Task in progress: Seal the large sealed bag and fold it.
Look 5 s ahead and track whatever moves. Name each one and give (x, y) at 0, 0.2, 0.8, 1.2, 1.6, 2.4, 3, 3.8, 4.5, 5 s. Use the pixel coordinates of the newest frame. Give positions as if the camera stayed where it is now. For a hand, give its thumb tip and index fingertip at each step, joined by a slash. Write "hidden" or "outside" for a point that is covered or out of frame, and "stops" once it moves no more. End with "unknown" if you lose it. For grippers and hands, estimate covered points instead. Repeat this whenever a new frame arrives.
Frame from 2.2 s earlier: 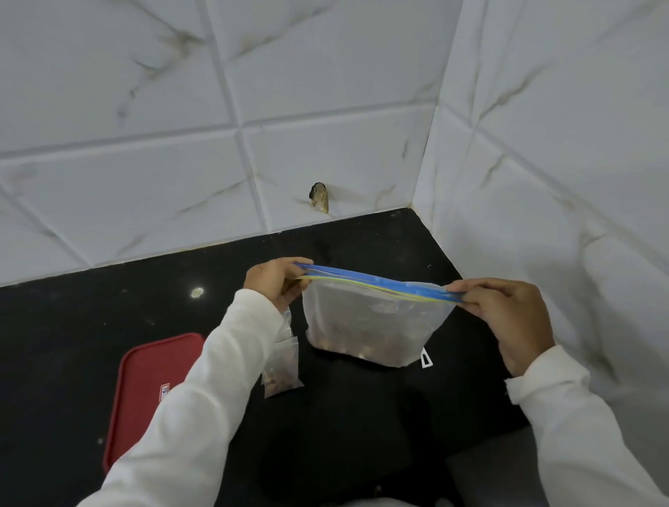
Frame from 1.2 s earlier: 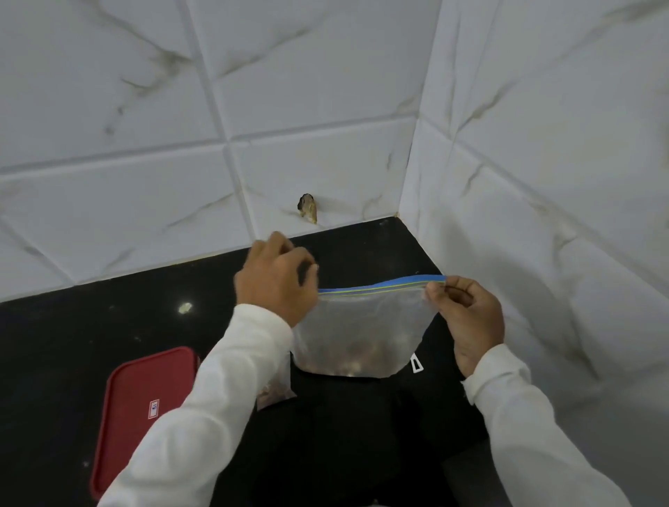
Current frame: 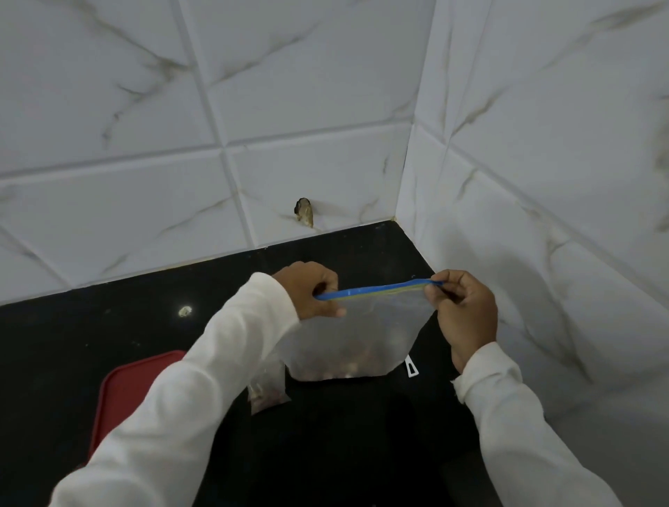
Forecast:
large zip bag with blue seal: (355, 333) (348, 334) (358, 332) (359, 335) (361, 334) (356, 332) (373, 341) (379, 340) (369, 339) (359, 340)
left hand: (344, 309)/(325, 300) (337, 301)/(311, 293) (292, 294)/(292, 292) (298, 302)/(300, 287) (295, 304)/(289, 283) (294, 298)/(291, 285) (376, 298)/(356, 301) (389, 287)/(391, 282) (349, 303)/(349, 298) (322, 302)/(311, 298)
right hand: (429, 287)/(432, 278) (428, 285)/(430, 276) (438, 281)/(436, 272) (438, 282)/(436, 275) (439, 283)/(437, 280) (438, 276)/(434, 271) (426, 277)/(424, 267) (407, 283)/(406, 287) (412, 285)/(410, 298) (411, 287)/(410, 299)

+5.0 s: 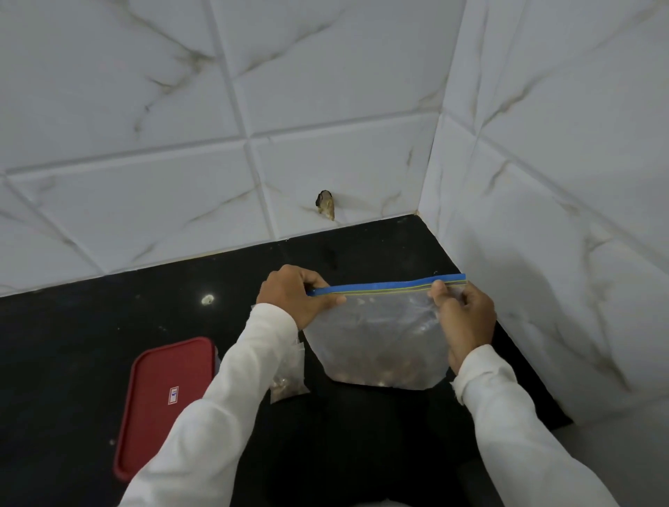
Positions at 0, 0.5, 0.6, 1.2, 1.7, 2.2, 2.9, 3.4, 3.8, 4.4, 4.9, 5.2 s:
large zip bag with blue seal: (380, 335) (380, 338) (381, 337) (384, 350) (384, 358) (384, 367) (384, 386) stops
left hand: (344, 295)/(333, 291) (335, 296)/(328, 298) (330, 292)/(329, 296) (323, 311)/(326, 288) (328, 308)/(329, 317) (366, 330)/(359, 353) (381, 404)/(358, 406) (373, 396)/(368, 402) (369, 407)/(371, 389) (364, 406)/(380, 386) (375, 404)/(375, 382) (359, 406)/(374, 386)
right hand: (435, 283)/(434, 295) (438, 285)/(435, 298) (440, 286)/(436, 296) (442, 309)/(443, 292) (427, 320)/(429, 316) (400, 340)/(400, 340) (390, 416)/(399, 409) (403, 432)/(401, 410) (405, 401)/(404, 393) (398, 425)/(389, 395) (400, 442)/(387, 403) (393, 422)/(388, 393)

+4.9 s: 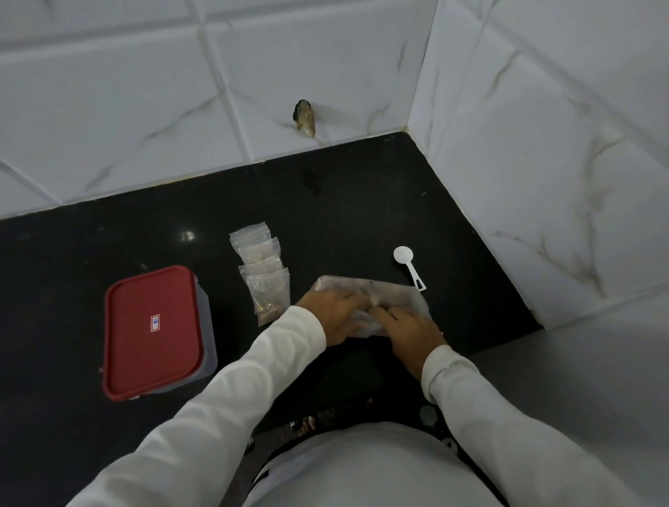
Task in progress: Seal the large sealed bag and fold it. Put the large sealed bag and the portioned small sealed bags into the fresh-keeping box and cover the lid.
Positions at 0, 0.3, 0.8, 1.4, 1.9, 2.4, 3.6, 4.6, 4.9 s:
large zip bag with blue seal: (371, 304) (370, 305) (369, 304) (367, 301) (363, 300) (358, 294) (346, 278) (343, 278) (325, 274)
left hand: (362, 322)/(362, 302) (346, 324)/(360, 307) (359, 326)/(364, 302) (358, 309)/(363, 285) (352, 293)/(358, 278) (355, 290)/(342, 280) (341, 279)/(330, 272) (339, 285)/(332, 274) (231, 301)/(233, 287)
right hand: (385, 354)/(373, 321) (378, 337)/(374, 312) (392, 318)/(380, 309) (384, 318)/(374, 297) (363, 301)/(371, 277) (360, 284)/(359, 287) (351, 277)/(353, 275) (351, 266)/(360, 253) (248, 297)/(248, 283)

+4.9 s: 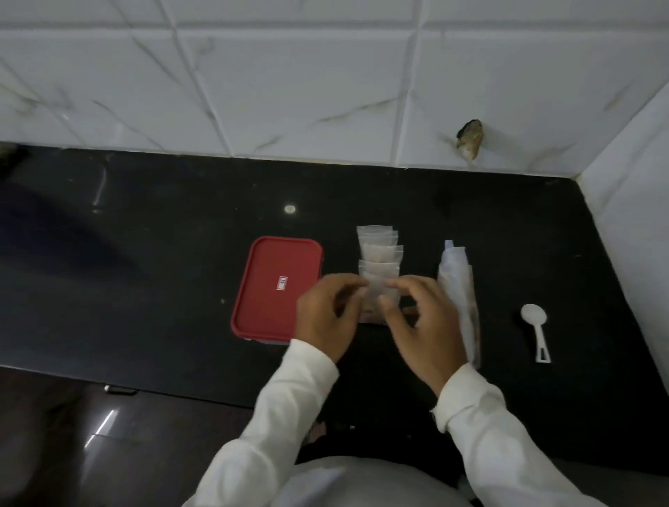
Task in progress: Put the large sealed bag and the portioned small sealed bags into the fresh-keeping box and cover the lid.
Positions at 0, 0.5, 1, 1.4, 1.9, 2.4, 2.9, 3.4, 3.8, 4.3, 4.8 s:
red plastic lid: (278, 287) (278, 287) (279, 282) (275, 280) (259, 210) (271, 200) (195, 271) (209, 291) (221, 291) (215, 288) (213, 292)
left hand: (360, 294)/(367, 282) (222, 310)/(227, 298) (234, 322)/(244, 309) (241, 313)/(242, 292) (241, 316)/(239, 285) (203, 258)/(214, 247) (156, 271)/(159, 257) (175, 281)/(178, 272) (179, 291)/(188, 278) (174, 284)/(176, 277) (301, 240)/(305, 226)
right hand: (381, 298)/(383, 284) (241, 335)/(254, 308) (233, 321)/(255, 303) (227, 322)/(244, 305) (244, 216)/(258, 215) (318, 190)/(299, 208) (195, 283)/(214, 260) (189, 306)/(223, 289) (197, 314)/(234, 292) (184, 314)/(221, 279) (282, 271)/(289, 250)

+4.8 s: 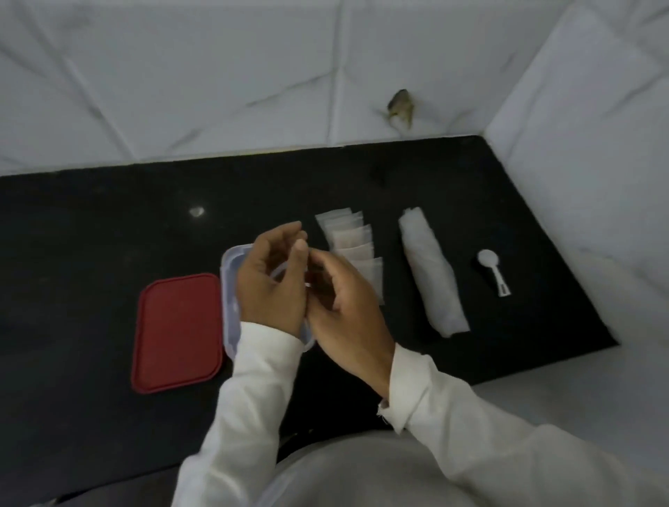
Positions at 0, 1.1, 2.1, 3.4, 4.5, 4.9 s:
large zip bag with blue seal: (433, 273) (432, 270) (372, 237) (275, 285) (276, 280) (257, 278)
left hand: (299, 245)/(300, 228) (436, 270)/(413, 262) (372, 228)/(359, 223) (248, 273)/(254, 273) (282, 320)/(267, 269) (307, 289)/(287, 243)
right hand: (290, 285)/(290, 260) (439, 283)/(440, 278) (380, 238)/(385, 219) (261, 264)/(263, 221) (271, 323)/(256, 275) (355, 285)/(344, 273)

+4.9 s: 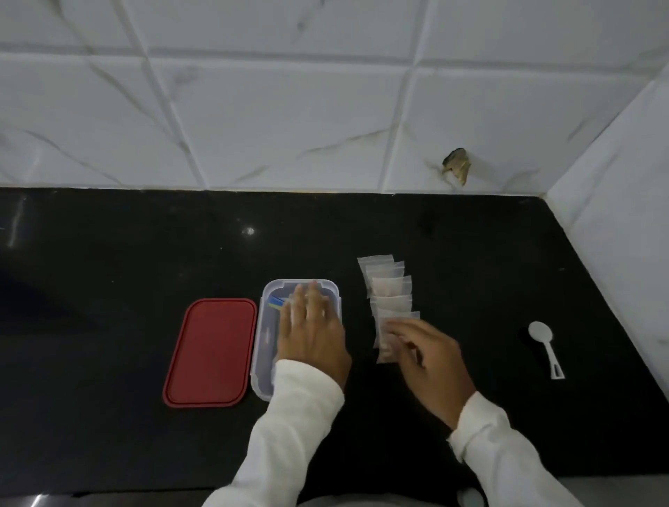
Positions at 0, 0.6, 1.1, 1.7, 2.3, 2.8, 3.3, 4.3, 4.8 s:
pair of small filled zip bags: (395, 327) (400, 330) (397, 330) (404, 325) (344, 318) (305, 349) (310, 357) (315, 356) (304, 358)
left hand: (339, 334)/(327, 285) (390, 327)/(369, 296) (385, 321)/(373, 308) (387, 316)/(389, 318) (319, 305)/(320, 303) (279, 341)/(274, 330) (294, 375)/(289, 339) (315, 362)/(300, 337) (391, 289)/(374, 265)
right hand: (389, 340)/(379, 325) (413, 330)/(416, 318) (410, 318)/(411, 315) (419, 309)/(422, 307) (358, 302)/(356, 307) (308, 336)/(318, 320) (319, 361)/(321, 339) (321, 340)/(312, 333) (409, 289)/(418, 269)

